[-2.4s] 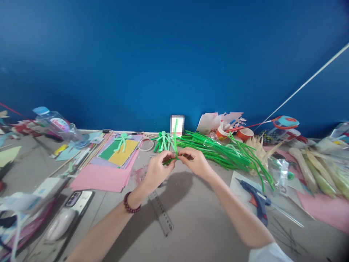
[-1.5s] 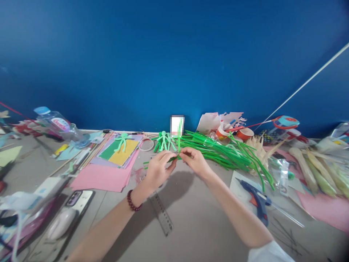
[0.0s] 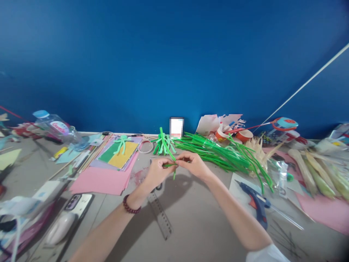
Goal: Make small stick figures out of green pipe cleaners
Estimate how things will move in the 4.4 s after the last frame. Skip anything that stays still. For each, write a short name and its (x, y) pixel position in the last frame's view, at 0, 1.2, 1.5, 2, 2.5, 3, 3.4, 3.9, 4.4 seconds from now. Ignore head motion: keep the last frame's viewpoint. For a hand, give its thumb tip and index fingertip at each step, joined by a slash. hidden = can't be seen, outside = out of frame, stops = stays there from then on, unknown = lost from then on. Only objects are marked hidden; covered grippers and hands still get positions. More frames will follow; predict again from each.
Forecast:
left hand: (177, 165)/(176, 168) (175, 166)/(177, 163) (173, 165)/(175, 164) (172, 165)/(174, 165) (172, 166)/(174, 165) (171, 167)/(174, 164) (170, 165)/(173, 163) (177, 168)/(179, 163) (175, 163)/(177, 172)

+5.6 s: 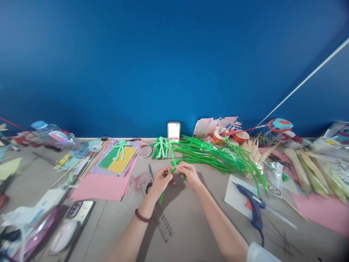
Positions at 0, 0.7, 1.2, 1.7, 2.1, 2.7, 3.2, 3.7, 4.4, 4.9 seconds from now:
green pipe cleaners twisted together: (175, 167) (177, 167) (177, 166) (176, 167) (174, 166) (172, 167) (171, 167) (171, 168) (173, 163) (176, 155)
left hand: (174, 175)/(170, 177) (173, 169)/(173, 173) (174, 170)/(177, 167) (173, 168)/(174, 168) (172, 169)/(172, 171) (171, 168)/(170, 171) (170, 168)/(171, 171) (171, 168)/(171, 170) (171, 166)/(172, 167) (172, 156)/(174, 157)
right hand: (177, 168)/(178, 170) (180, 165)/(175, 165) (179, 165)/(176, 165) (178, 167)/(176, 164) (174, 169)/(174, 167) (174, 169)/(175, 166) (175, 170)/(169, 166) (174, 170)/(171, 167) (177, 165)/(174, 170) (182, 154)/(179, 156)

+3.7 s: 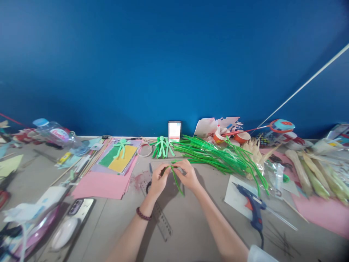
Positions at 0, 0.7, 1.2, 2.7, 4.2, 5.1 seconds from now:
green pipe cleaners twisted together: (172, 167) (174, 162) (177, 154) (179, 157) stops
left hand: (171, 168)/(172, 169) (172, 165)/(173, 166) (173, 155)/(175, 156) (177, 160)/(177, 161) stops
right hand: (175, 170)/(171, 167) (178, 164)/(175, 169) (183, 154)/(180, 155) (181, 155)/(182, 154) (181, 157)/(180, 157) (181, 156)/(181, 157)

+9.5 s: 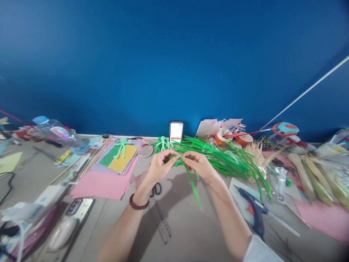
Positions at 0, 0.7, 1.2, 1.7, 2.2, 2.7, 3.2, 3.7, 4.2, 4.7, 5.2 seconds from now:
green pipe cleaners twisted together: (181, 158) (179, 156) (180, 156) (182, 155) (183, 156) (183, 158) (181, 158) (182, 152) (185, 148) (180, 153) (178, 154)
left hand: (179, 157)/(179, 158) (177, 155)/(177, 158) (178, 156)/(178, 159) (179, 158)/(179, 156) (175, 159)/(181, 162) (177, 162)/(180, 167) (175, 158)/(177, 166) (168, 154)/(172, 162) (159, 154)/(165, 144) (176, 154)/(174, 155) (177, 154)/(177, 156)
right hand: (182, 159)/(181, 159) (184, 158)/(179, 160) (182, 155)/(182, 160) (185, 154)/(184, 157) (184, 154)/(185, 159) (185, 157)/(187, 163) (184, 156)/(183, 159) (187, 152)/(186, 156) (192, 149)/(191, 151) (183, 155)/(182, 155) (180, 157)/(181, 158)

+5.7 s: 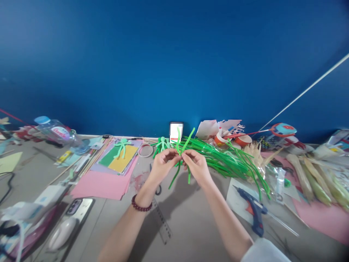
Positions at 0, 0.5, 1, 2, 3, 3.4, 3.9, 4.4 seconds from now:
right hand: (183, 155)/(182, 156) (182, 155)/(181, 151) (181, 157)/(180, 152) (185, 155)/(188, 153) (186, 157)/(184, 154) (185, 154)/(185, 152) (183, 155)/(182, 152) (181, 155)/(183, 154)

